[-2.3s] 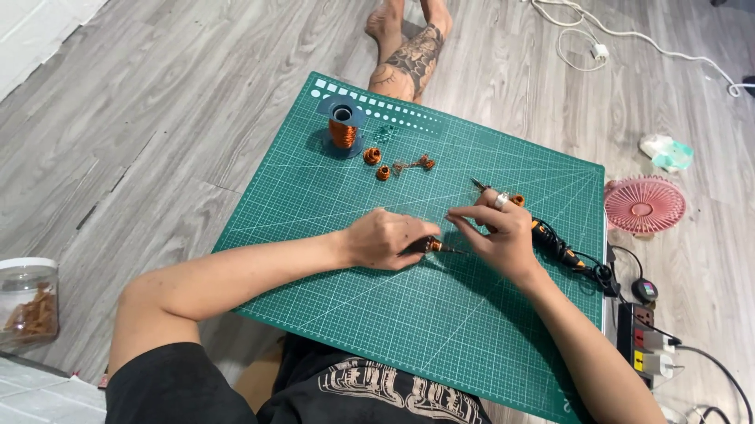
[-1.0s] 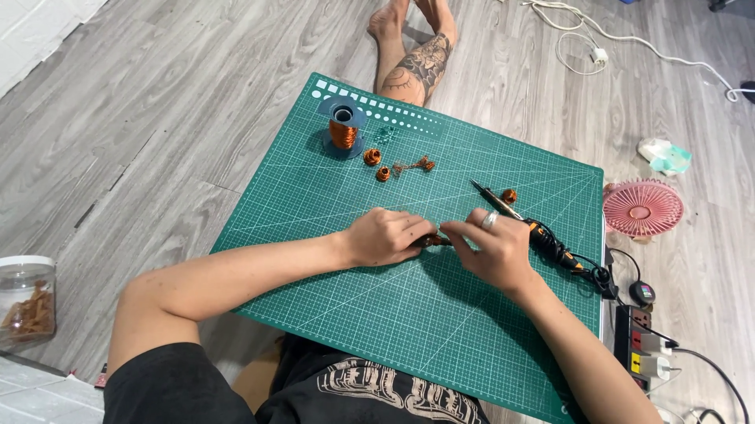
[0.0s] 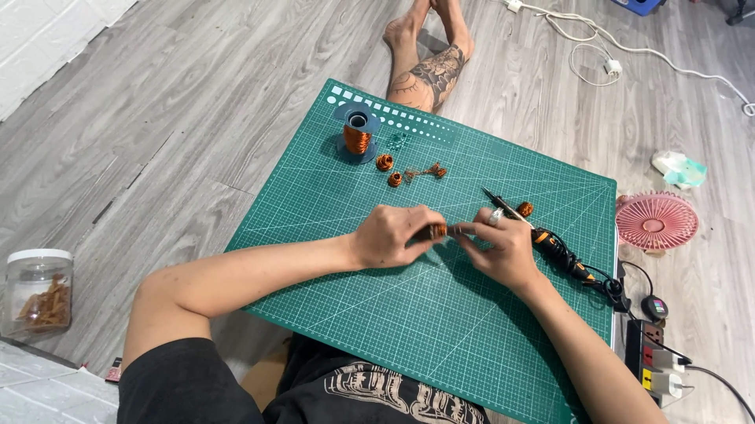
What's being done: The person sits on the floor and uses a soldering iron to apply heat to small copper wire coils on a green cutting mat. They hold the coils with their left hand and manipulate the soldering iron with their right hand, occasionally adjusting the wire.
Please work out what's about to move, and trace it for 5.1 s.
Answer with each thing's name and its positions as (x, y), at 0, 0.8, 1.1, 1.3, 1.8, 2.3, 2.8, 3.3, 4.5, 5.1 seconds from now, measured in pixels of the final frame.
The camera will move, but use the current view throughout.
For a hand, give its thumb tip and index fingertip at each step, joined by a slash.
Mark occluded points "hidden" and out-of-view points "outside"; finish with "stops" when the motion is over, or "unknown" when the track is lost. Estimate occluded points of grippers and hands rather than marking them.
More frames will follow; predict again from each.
brown-handled screwdriver with copper coil: (434, 232) (435, 247) (442, 251) (443, 255) (443, 255) (444, 255) (434, 223) (436, 250) (434, 228) (433, 244)
left hand: (436, 238)/(444, 225) (430, 252)/(439, 232) (435, 251)/(445, 244) (435, 253)/(443, 249) (435, 253)/(447, 249) (437, 252)/(449, 246) (438, 233)/(443, 215) (435, 254)/(447, 240) (439, 237)/(442, 219) (436, 251)/(444, 234)
right hand: (457, 231)/(456, 230) (459, 226)/(457, 231) (458, 227)/(457, 225) (459, 224)/(459, 224) (460, 224)/(462, 222) (462, 225)/(459, 221) (453, 239)/(444, 237) (457, 228)/(458, 228) (462, 238)/(448, 242) (465, 213)/(462, 211)

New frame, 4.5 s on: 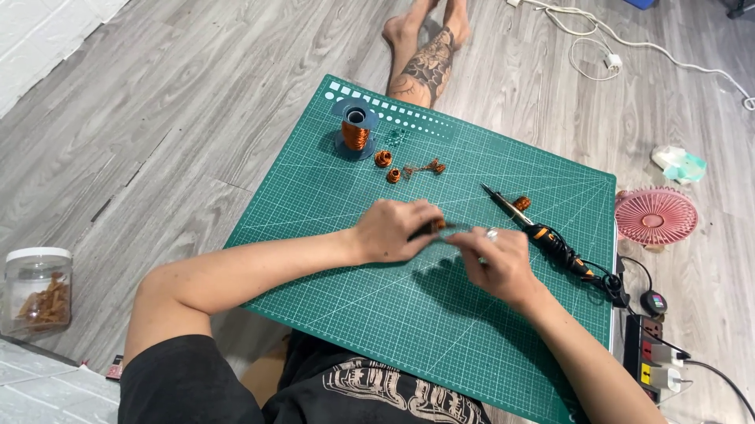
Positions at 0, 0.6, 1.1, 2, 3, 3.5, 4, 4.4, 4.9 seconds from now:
brown-handled screwdriver with copper coil: (434, 225) (433, 241) (423, 196) (433, 218) (435, 240) (437, 248) (422, 198) (429, 229) (436, 253)
thin strand of copper wire: (445, 238) (457, 214) (434, 235) (424, 234) (447, 216) (458, 214) (440, 220) (443, 229) (449, 231)
left hand: (439, 234)/(441, 216) (436, 249)/(444, 231) (431, 205)/(428, 189) (424, 224)/(438, 215) (428, 246)/(444, 234) (437, 252)/(444, 244) (430, 207)/(432, 189) (438, 236)/(438, 217) (435, 255)/(442, 243)
right hand: (462, 235)/(447, 239) (465, 210)/(462, 209) (448, 242)/(439, 243) (454, 241)/(423, 234) (466, 220)/(450, 215) (476, 212)/(461, 211) (467, 225)/(446, 219) (457, 238)/(442, 228) (464, 223)/(450, 228)

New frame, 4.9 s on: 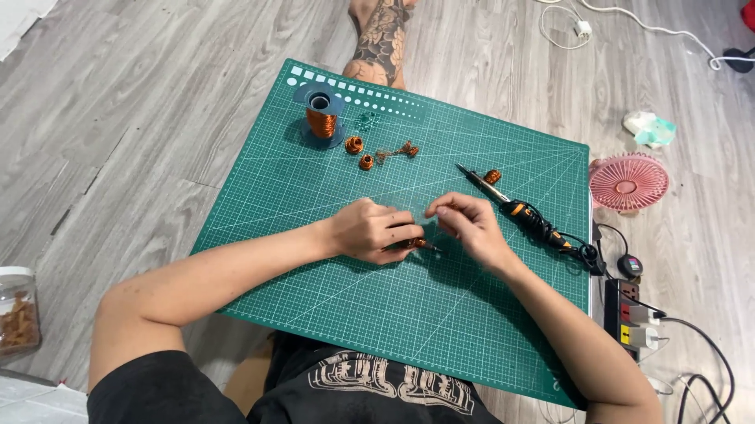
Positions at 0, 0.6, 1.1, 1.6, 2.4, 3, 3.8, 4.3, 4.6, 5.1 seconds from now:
brown-handled screwdriver with copper coil: (414, 243) (413, 214) (396, 180) (392, 179) (389, 185) (393, 190) (389, 181) (396, 187) (397, 187) (401, 191)
thin strand of copper wire: (426, 219) (449, 200) (432, 194) (433, 192) (433, 193) (429, 193) (426, 197) (422, 206) (422, 206) (420, 212)
left hand: (413, 245)/(419, 232) (419, 223)/(424, 209) (407, 185)/(409, 189) (409, 194)/(407, 186) (409, 196)/(404, 189) (412, 206)/(408, 197) (407, 192)/(404, 185) (416, 204)/(411, 191) (418, 205)/(412, 190) (419, 212)/(415, 194)
right hand: (441, 210)/(427, 216) (458, 193)/(451, 186) (454, 198)/(446, 169) (451, 193)/(446, 191) (442, 200)/(450, 181) (446, 196)/(447, 182) (441, 202)/(445, 195) (432, 210)/(435, 204) (433, 209)/(431, 202) (428, 216)/(432, 209)

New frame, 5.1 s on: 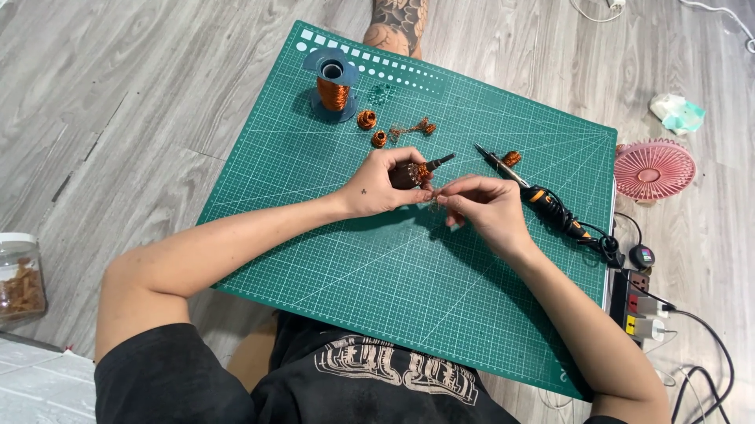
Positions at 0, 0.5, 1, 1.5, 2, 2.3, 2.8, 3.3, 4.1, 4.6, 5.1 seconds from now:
thin strand of copper wire: (434, 196) (432, 193) (432, 195) (432, 199) (423, 197) (423, 205) (429, 211) (428, 193) (429, 197) stops
left hand: (434, 196)/(430, 176) (433, 194)/(430, 176) (429, 192)/(425, 176) (428, 198)/(429, 179) (425, 188)/(422, 173) (427, 192)/(423, 174) (431, 211)/(432, 191) (427, 185)/(421, 171) (430, 189)/(424, 172) (428, 205)/(430, 181) (428, 200)/(427, 181)
right hand: (442, 201)/(446, 193) (429, 208)/(435, 187) (442, 198)/(435, 197) (439, 203)/(434, 197) (433, 204)/(425, 205) (427, 210)/(427, 208) (424, 213)/(429, 186) (433, 219)/(429, 193) (440, 202)/(431, 203) (445, 196)/(444, 194) (442, 194)/(443, 194)

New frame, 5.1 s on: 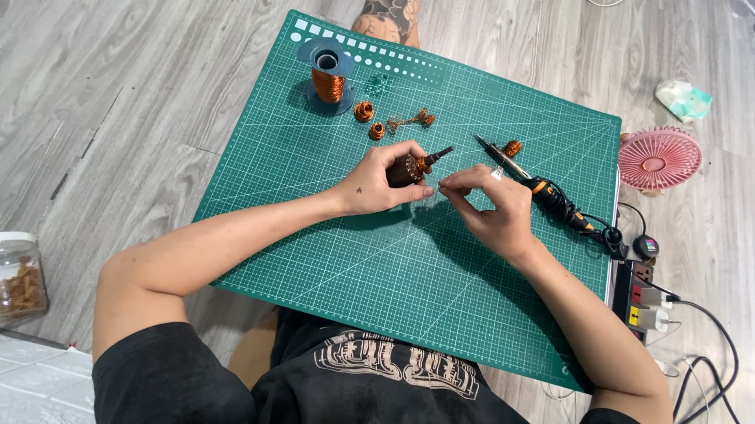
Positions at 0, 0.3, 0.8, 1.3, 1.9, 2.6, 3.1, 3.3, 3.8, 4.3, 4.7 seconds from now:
brown-handled screwdriver with copper coil: (415, 167) (410, 161) (407, 156) (412, 166) (412, 168) (414, 167) (406, 161) (406, 160) (396, 147) (406, 153) (402, 158)
thin strand of copper wire: (436, 188) (434, 188) (431, 189) (431, 195) (432, 196) (425, 191) (433, 193) (438, 186) (445, 173) stops
left hand: (429, 191)/(428, 172) (429, 183)/(424, 170) (429, 186)/(421, 167) (422, 199)/(429, 174) (425, 208)/(428, 173) (411, 190)/(431, 175) (426, 191)/(420, 172) (427, 186)/(419, 170) (420, 168)/(411, 155) (427, 183)/(418, 163) (424, 183)/(417, 166)
right hand: (444, 185)/(444, 185) (439, 189)/(441, 187) (439, 193)/(441, 191) (439, 195)/(443, 185) (439, 196)/(444, 186) (427, 205)/(421, 165) (438, 191)/(440, 186) (447, 178)/(448, 174) (468, 163)/(469, 162) (461, 171)/(465, 167) (457, 177)/(458, 167)

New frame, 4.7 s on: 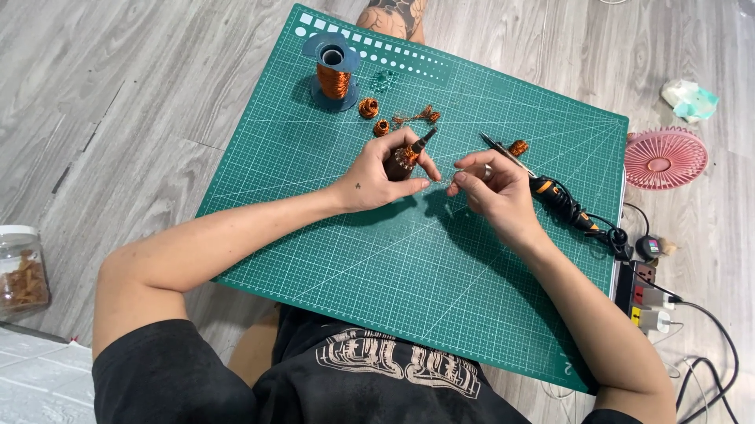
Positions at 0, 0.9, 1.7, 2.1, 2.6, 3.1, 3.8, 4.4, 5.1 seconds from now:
right hand: (461, 176)/(461, 166) (444, 186)/(445, 180) (461, 171)/(460, 161) (457, 178)/(457, 163) (448, 181)/(455, 162) (453, 171)/(455, 170) (448, 181)/(446, 182) (449, 181)/(449, 175) (446, 185)/(444, 187)

